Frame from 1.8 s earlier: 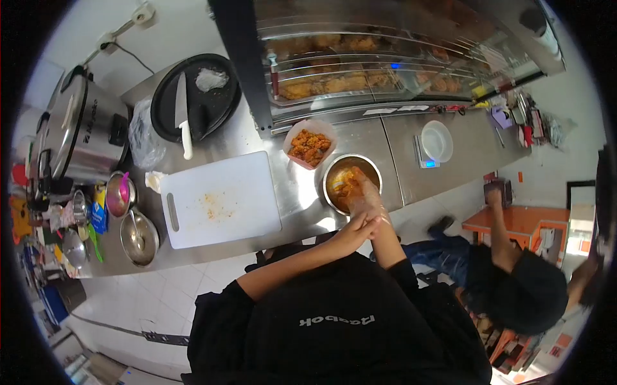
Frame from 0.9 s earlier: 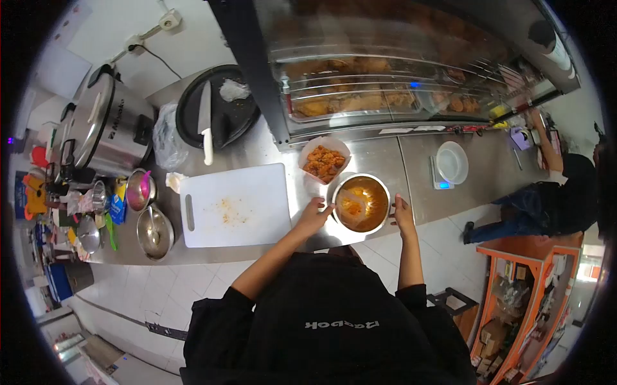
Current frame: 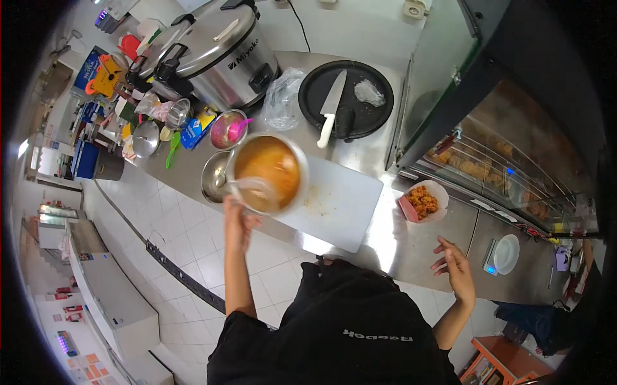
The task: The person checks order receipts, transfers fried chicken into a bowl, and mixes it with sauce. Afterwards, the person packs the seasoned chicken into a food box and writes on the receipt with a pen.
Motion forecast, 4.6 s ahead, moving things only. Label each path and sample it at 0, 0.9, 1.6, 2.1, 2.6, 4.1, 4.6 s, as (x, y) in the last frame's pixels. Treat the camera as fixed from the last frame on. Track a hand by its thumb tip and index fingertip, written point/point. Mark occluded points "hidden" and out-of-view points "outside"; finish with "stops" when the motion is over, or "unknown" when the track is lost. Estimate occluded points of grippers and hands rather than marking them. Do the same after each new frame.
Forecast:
steel mixing bowl with orange sauce: (267, 173) (211, 176) (221, 125) (228, 126) hidden hidden hidden
red paper food box of chicken: (423, 201) (423, 201) (423, 201) (424, 202) (447, 242) (530, 299) (538, 280)
left hand: (241, 204)/(239, 195) (209, 193)/(213, 188) (224, 140)/(222, 133) (229, 149)/(232, 150) (266, 86)/(255, 75) (576, 285)/(585, 268) unknown
right hand: (448, 250)/(440, 239) (432, 249)/(428, 246) (436, 258)/(433, 255) (406, 230)/(448, 213) (433, 252)/(461, 248) (521, 310)/(535, 301) (531, 290)/(541, 275)

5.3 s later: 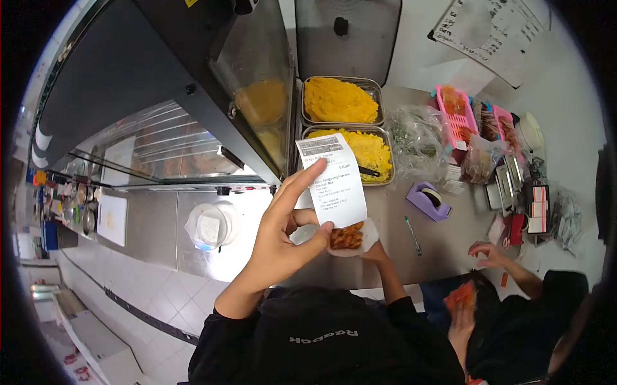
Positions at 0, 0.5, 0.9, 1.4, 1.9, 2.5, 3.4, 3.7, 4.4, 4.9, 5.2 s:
red paper food box of chicken: (351, 238) (361, 226) (362, 221) stops
white order receipt: (333, 181) (336, 176) (333, 179) (244, 234) (207, 256) (331, 294) (401, 235) stops
clear pen with green tip: (413, 235) (413, 235) (410, 222) (404, 243) (419, 247) (426, 270) (419, 252) (421, 253) stops
left hand: (328, 229)/(322, 163) (334, 223)/(328, 159) (331, 227)/(327, 165) (248, 258)/(233, 258) (208, 257)/(193, 243) (340, 287)/(343, 283) (406, 247)/(407, 223) stops
right hand: (345, 250)/(359, 211) (352, 235)/(359, 209) (408, 224)/(419, 213) (411, 228)/(412, 219) (421, 237)/(426, 224) (417, 259)/(407, 257) (407, 239)/(414, 240) (406, 239)/(413, 241) (412, 235)/(417, 241) stops

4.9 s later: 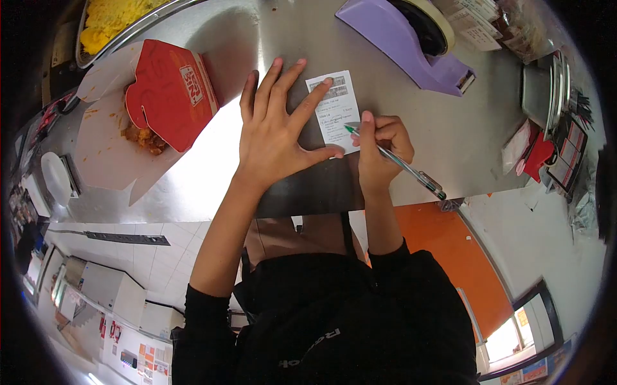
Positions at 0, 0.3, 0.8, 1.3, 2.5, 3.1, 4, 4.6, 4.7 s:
right hand: (366, 117)/(375, 138) (354, 116)/(366, 137) (366, 115)/(374, 140) (374, 117)/(378, 143) (366, 122)/(379, 143) (363, 118)/(377, 142) (372, 120)/(382, 143) (380, 117)/(393, 123) (382, 121)/(395, 122)

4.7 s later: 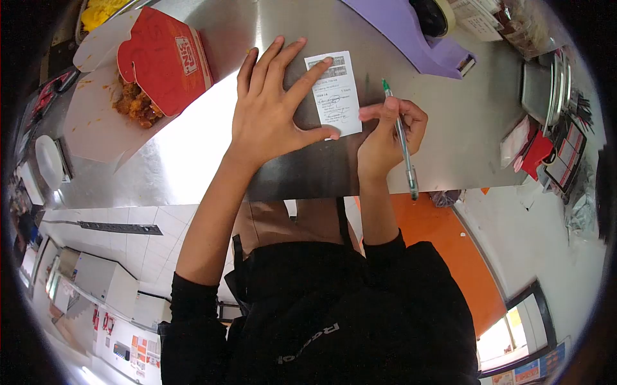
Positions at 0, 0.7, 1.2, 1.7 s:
clear pen with green tip: (400, 139) (391, 120) (379, 98) (361, 102)
right hand: (380, 100)/(394, 102) (372, 96)/(376, 83) (368, 85)/(366, 63) (362, 98)/(355, 81)

